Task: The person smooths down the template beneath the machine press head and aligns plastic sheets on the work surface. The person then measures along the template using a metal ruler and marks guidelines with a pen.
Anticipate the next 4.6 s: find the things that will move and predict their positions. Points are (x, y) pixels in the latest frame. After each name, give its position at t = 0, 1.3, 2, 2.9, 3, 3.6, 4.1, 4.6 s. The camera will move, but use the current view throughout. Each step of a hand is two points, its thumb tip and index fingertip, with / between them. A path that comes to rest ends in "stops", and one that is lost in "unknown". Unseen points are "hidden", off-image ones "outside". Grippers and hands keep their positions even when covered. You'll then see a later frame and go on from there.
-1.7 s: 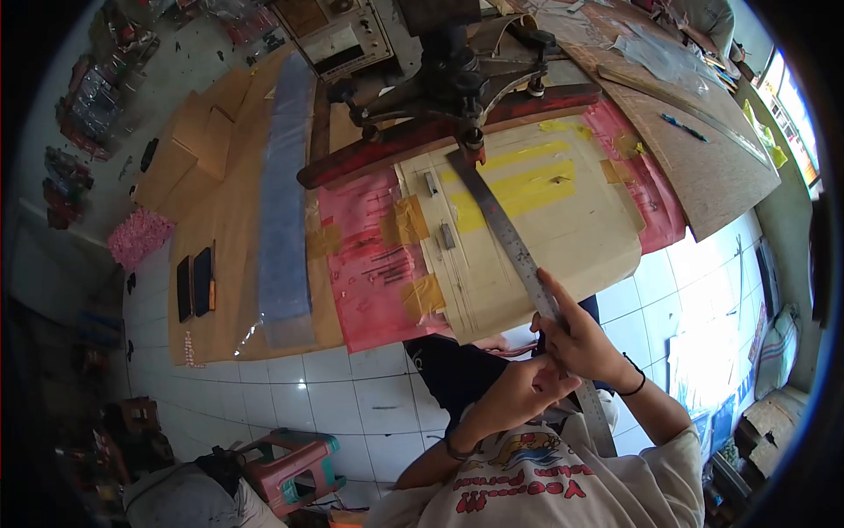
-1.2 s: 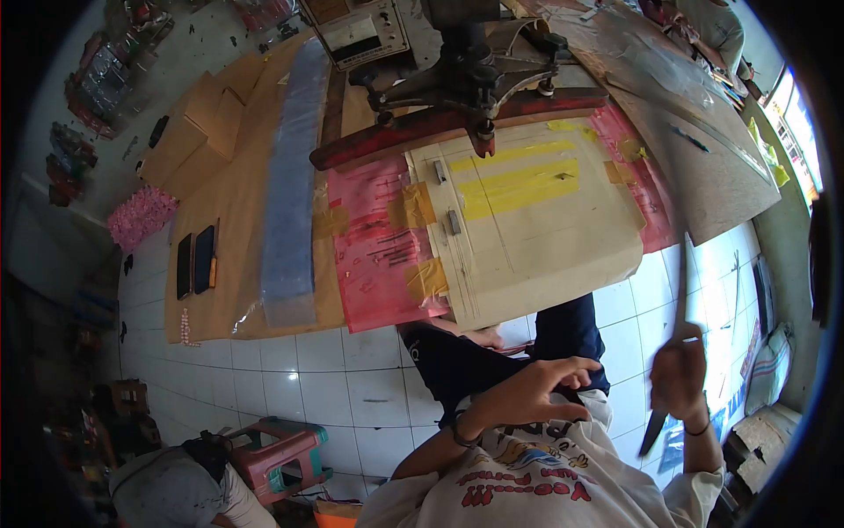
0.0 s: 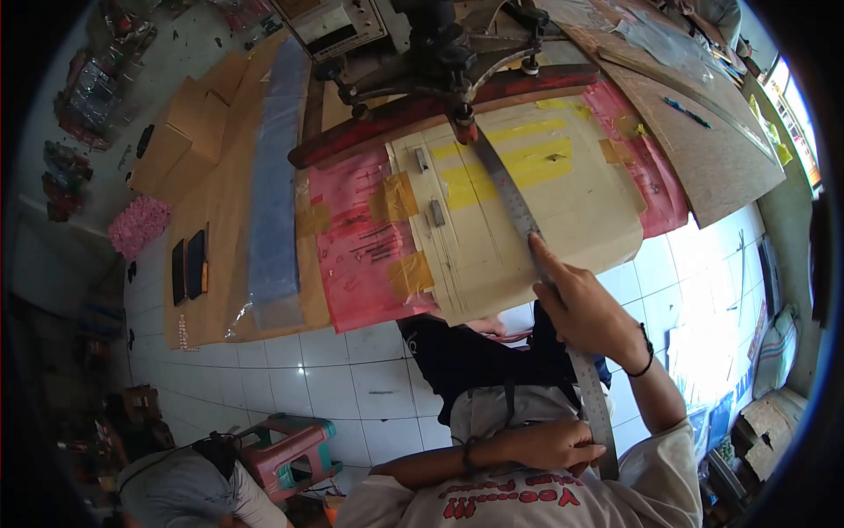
long metal ruler: (543, 261) (510, 237) (513, 218) (478, 245) (477, 244) (474, 257) (469, 262) hidden
left hand: (601, 452)/(579, 468) (419, 230)/(405, 222) (441, 210)/(438, 198) (438, 244)/(456, 201) (440, 246)/(458, 205) (438, 235)/(454, 199) (433, 231)/(451, 198) (442, 253)/(463, 236)
right hand: (546, 287)/(539, 232) (526, 290)/(521, 232) (518, 284)/(524, 239) (485, 287)/(500, 271) (479, 283)/(495, 270) (479, 305)/(508, 272) (477, 311)/(492, 292) (471, 289)/(477, 282)

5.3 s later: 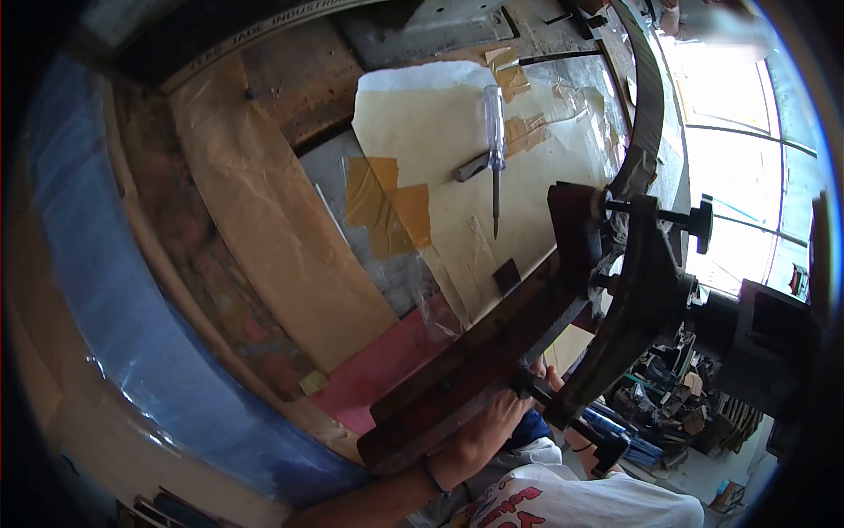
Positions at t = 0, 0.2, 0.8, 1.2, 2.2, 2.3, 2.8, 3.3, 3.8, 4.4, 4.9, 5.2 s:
left hand: (514, 407)/(526, 374) (523, 395)/(530, 363) (534, 394)/(527, 370) (521, 395)/(532, 373) (526, 395)/(537, 368) (524, 394)/(536, 369) (521, 393)/(528, 375) (521, 398)/(527, 377) (525, 398)/(534, 367) (525, 395)/(536, 365) (520, 400)/(525, 381) (518, 400)/(523, 385)

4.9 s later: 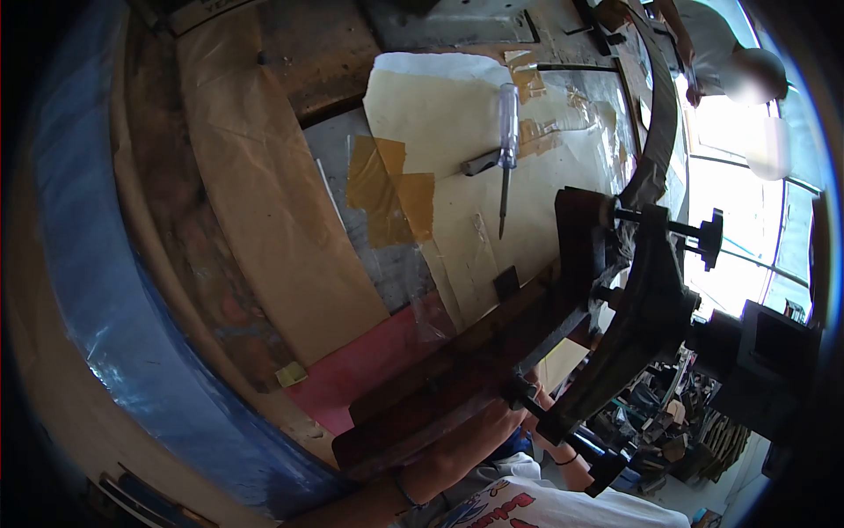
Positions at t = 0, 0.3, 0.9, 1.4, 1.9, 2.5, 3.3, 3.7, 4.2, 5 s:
right hand: (527, 415)/(521, 411) (530, 411)/(523, 401) (533, 410)/(522, 394) (530, 407)/(526, 405) (530, 405)/(527, 403) (533, 400)/(524, 396) (532, 403)/(525, 398) (525, 407)/(522, 397) (525, 407)/(523, 392) (520, 411)/(518, 401)

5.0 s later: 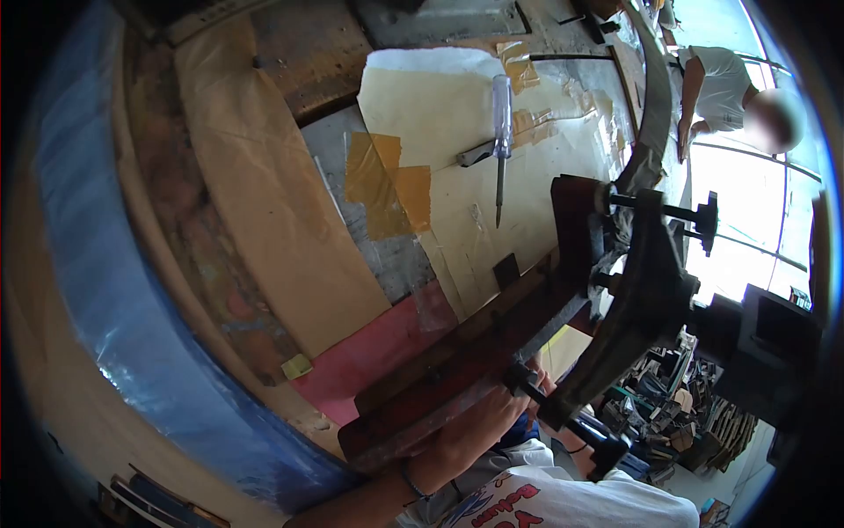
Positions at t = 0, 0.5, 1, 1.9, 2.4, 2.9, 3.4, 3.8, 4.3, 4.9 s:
long metal ruler: hidden (548, 422) (563, 429) (560, 407) (560, 407) (560, 407) (558, 407) (528, 390) hidden hidden
blue ballpoint pen: hidden (688, 182) hidden hidden (689, 350) hidden (635, 508) (544, 194) (541, 209) (551, 210)
screwdriver with clear purple handle: (502, 148) (502, 148) (502, 148) (493, 136) (302, 127) (187, 146) stops
left hand: (511, 402)/(524, 374) (527, 398)/(529, 366) (537, 395)/(541, 362) (526, 170)/(516, 111) (311, 163)/(306, 128) (207, 274)/(176, 226) outside/(572, 511) (534, 243)/(533, 220) (518, 252)/(519, 236) (511, 256)/(513, 240)
right hand: (526, 401)/(524, 390) (625, 338)/(621, 344) (671, 205)/(675, 195) (654, 205)/(660, 201) (684, 287)/(678, 287) (667, 509)/(663, 490) (590, 496)/(590, 458) (525, 399)/(527, 396) (516, 400)/(525, 393) (517, 399)/(526, 393)

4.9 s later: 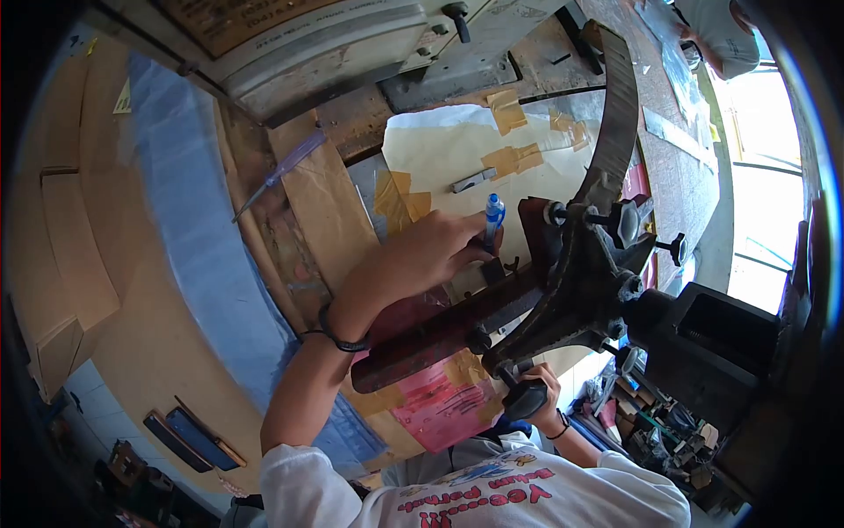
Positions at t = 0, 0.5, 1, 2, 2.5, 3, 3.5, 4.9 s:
long metal ruler: hidden hidden hidden hidden hidden (532, 407) hidden (663, 202)
blue ballpoint pen: (493, 220) (494, 225) (495, 217) (495, 214) (474, 192) (484, 203) (484, 187) (276, 441)
left hand: (485, 255)/(488, 244) (487, 252)/(492, 243) (483, 252)/(489, 242) (485, 254)/(489, 237) (485, 237)/(493, 218) (487, 244)/(490, 227) (488, 232)/(490, 223) (289, 455)/(280, 443)
right hand: (508, 386)/(516, 381) (508, 386)/(516, 380) (508, 386)/(516, 380) (510, 384)/(515, 380) (527, 396)/(543, 383) (536, 418)/(545, 407) (584, 429)/(579, 424) (677, 260)/(679, 254)

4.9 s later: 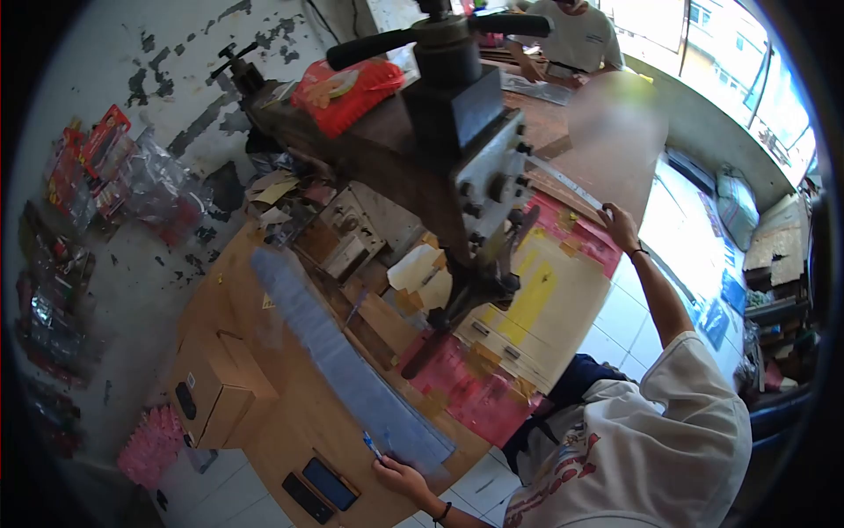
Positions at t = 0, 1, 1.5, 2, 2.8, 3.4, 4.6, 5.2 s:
long metal ruler: (578, 191) (570, 197) (564, 195) (561, 196) (554, 190) (638, 154) (348, 451) (325, 413)
blue ballpoint pen: (376, 451) (375, 449) (372, 423) (371, 415) (422, 400) (417, 400) (422, 405) (397, 456)
left hand: (384, 458)/(381, 458) (386, 456)/(382, 456) (376, 428)/(372, 433) (379, 421)/(372, 426) (432, 403)/(427, 410) (425, 403)/(416, 414) (381, 468)/(358, 476) (357, 455)/(342, 455)
right hand: (599, 211)/(605, 206) (573, 197)/(577, 185) (572, 192)/(570, 186) (567, 196)/(569, 190) (559, 193)/(560, 188) (640, 156)/(633, 147) (437, 410)/(425, 412) (404, 454)/(394, 457)

